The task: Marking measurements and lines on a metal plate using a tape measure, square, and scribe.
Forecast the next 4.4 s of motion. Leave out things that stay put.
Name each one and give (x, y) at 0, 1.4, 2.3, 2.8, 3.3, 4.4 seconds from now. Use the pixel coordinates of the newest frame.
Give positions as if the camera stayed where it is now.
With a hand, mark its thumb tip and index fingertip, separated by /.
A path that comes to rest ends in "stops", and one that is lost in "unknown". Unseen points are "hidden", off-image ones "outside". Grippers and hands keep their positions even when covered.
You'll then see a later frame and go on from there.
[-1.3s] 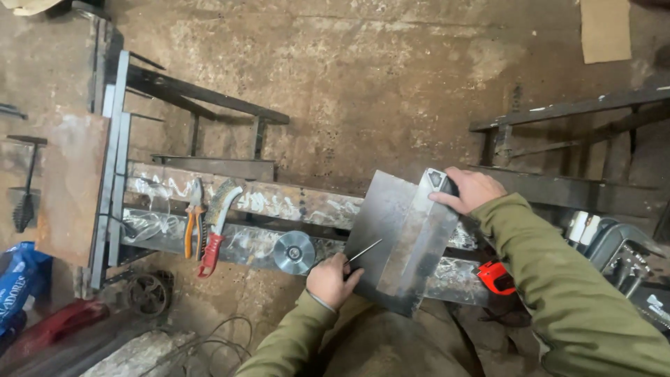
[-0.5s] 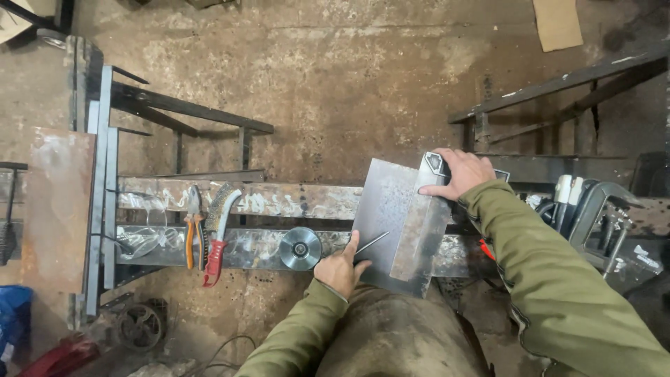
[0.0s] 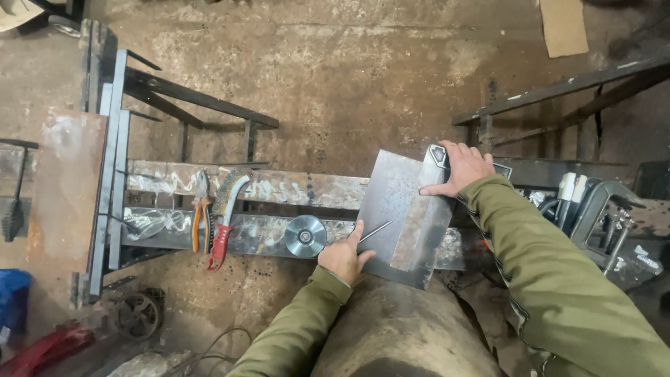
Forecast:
thin metal scribe: (373, 232) (372, 237) (376, 236) (380, 233) (383, 288) (402, 202)
left hand: (373, 254)/(360, 222) (371, 256)/(359, 223) (376, 255)/(363, 223) (377, 253)/(365, 217) (375, 294)/(363, 286) (409, 197)/(413, 185)
right hand: (422, 196)/(443, 144) (424, 203)/(445, 141) (425, 205)/(445, 143) (429, 200)/(451, 140) (430, 198)/(451, 137) (427, 208)/(454, 152)

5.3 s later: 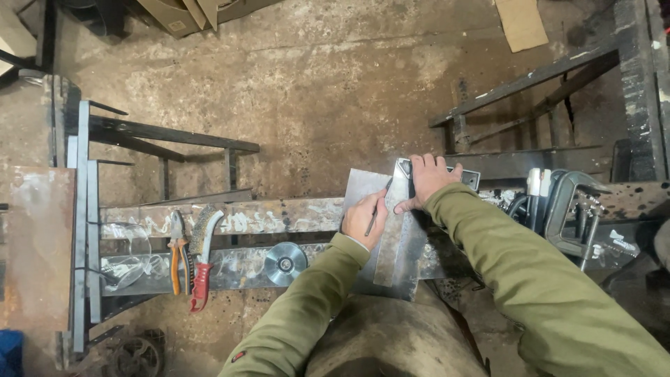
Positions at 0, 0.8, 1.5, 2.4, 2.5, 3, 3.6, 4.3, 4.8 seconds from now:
thin metal scribe: (377, 208) (375, 223) (364, 267) (375, 211) (375, 212) (373, 230) (360, 286) (356, 298) (347, 318)
left hand: (382, 200)/(384, 190) (381, 214)/(382, 203) (370, 260)/(372, 250) (383, 203)/(386, 192) (383, 203)/(386, 192) (380, 221)/(382, 210) (366, 274)/(369, 265) (363, 286)/(365, 278) (354, 309)/(357, 298)

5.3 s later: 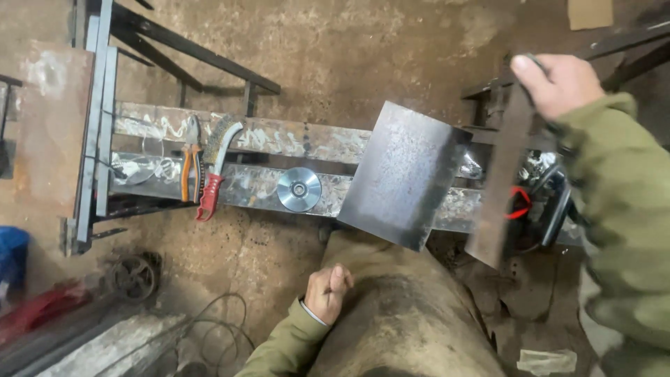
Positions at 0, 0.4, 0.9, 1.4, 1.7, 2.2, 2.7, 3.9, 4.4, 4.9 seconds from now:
metal try square: (513, 141) (486, 273) (572, 255) (425, 229) (409, 224) (413, 205) stops
thin metal scribe: (330, 285) (318, 300) (328, 302) (376, 266) (368, 252) (369, 240) stops
left hand: (339, 266)/(346, 280) (332, 298)/(319, 305) (344, 308)/(330, 311) (392, 278)/(394, 279) (384, 261)/(385, 264) (385, 243)/(389, 246) stops
right hand: (513, 67)/(524, 86) (490, 228)/(488, 243) (599, 312)/(588, 286) (385, 289)/(407, 276) (390, 283)/(407, 241) (397, 272)/(397, 223) stops

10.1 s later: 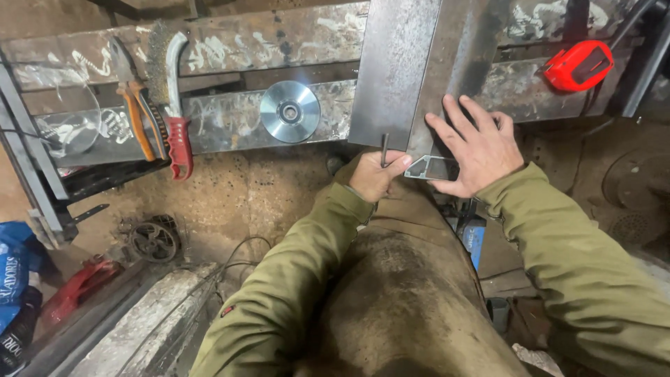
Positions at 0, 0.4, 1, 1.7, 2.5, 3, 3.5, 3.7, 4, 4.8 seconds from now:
thin metal scribe: (383, 155) (385, 154) (385, 154) (386, 154) (382, 159) (383, 159) (384, 159) (385, 158) (370, 156) (392, 180)
left hand: (408, 160)/(413, 161) (408, 157)/(413, 158) (407, 157)/(412, 157) (408, 159)/(412, 159) (406, 163)/(410, 165) (406, 164)/(410, 164) (407, 161)/(411, 162) (408, 161)/(412, 162) (384, 153)/(398, 167) (398, 172)/(401, 151)

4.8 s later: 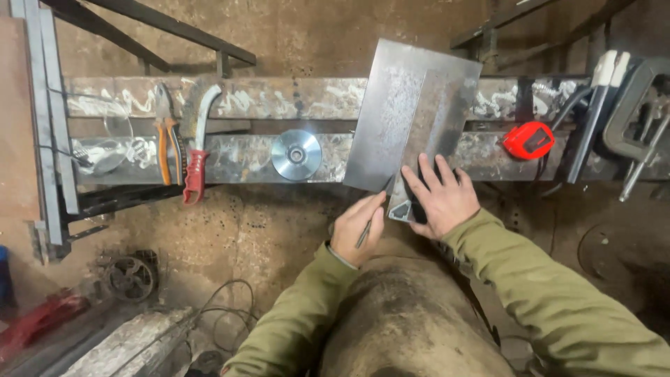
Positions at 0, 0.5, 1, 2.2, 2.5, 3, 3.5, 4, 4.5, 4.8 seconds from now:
metal try square: (418, 155) (420, 153) (419, 153) (420, 149) (422, 150) (419, 145) (459, 151) (494, 137) (511, 115) (510, 155)
thin metal scribe: (374, 216) (382, 215) (384, 213) (376, 222) (383, 209) (366, 222) (368, 222) (372, 221) (347, 205) (353, 215)
left hand: (379, 209)/(382, 192) (387, 210)/(390, 195) (391, 205)/(392, 193) (381, 220)/(384, 204) (387, 206)/(391, 193) (376, 220)/(370, 227) (324, 244)/(324, 249) (389, 223)/(382, 222) (357, 219)/(349, 215) (363, 236)/(358, 213)
right hand: (415, 227)/(405, 167) (419, 222)/(406, 163) (418, 223)/(406, 163) (418, 222)/(410, 161) (418, 221)/(410, 162) (416, 220)/(408, 160) (463, 210)/(470, 175) (477, 207)/(497, 173) (481, 185)/(509, 148) (485, 218)/(514, 192)

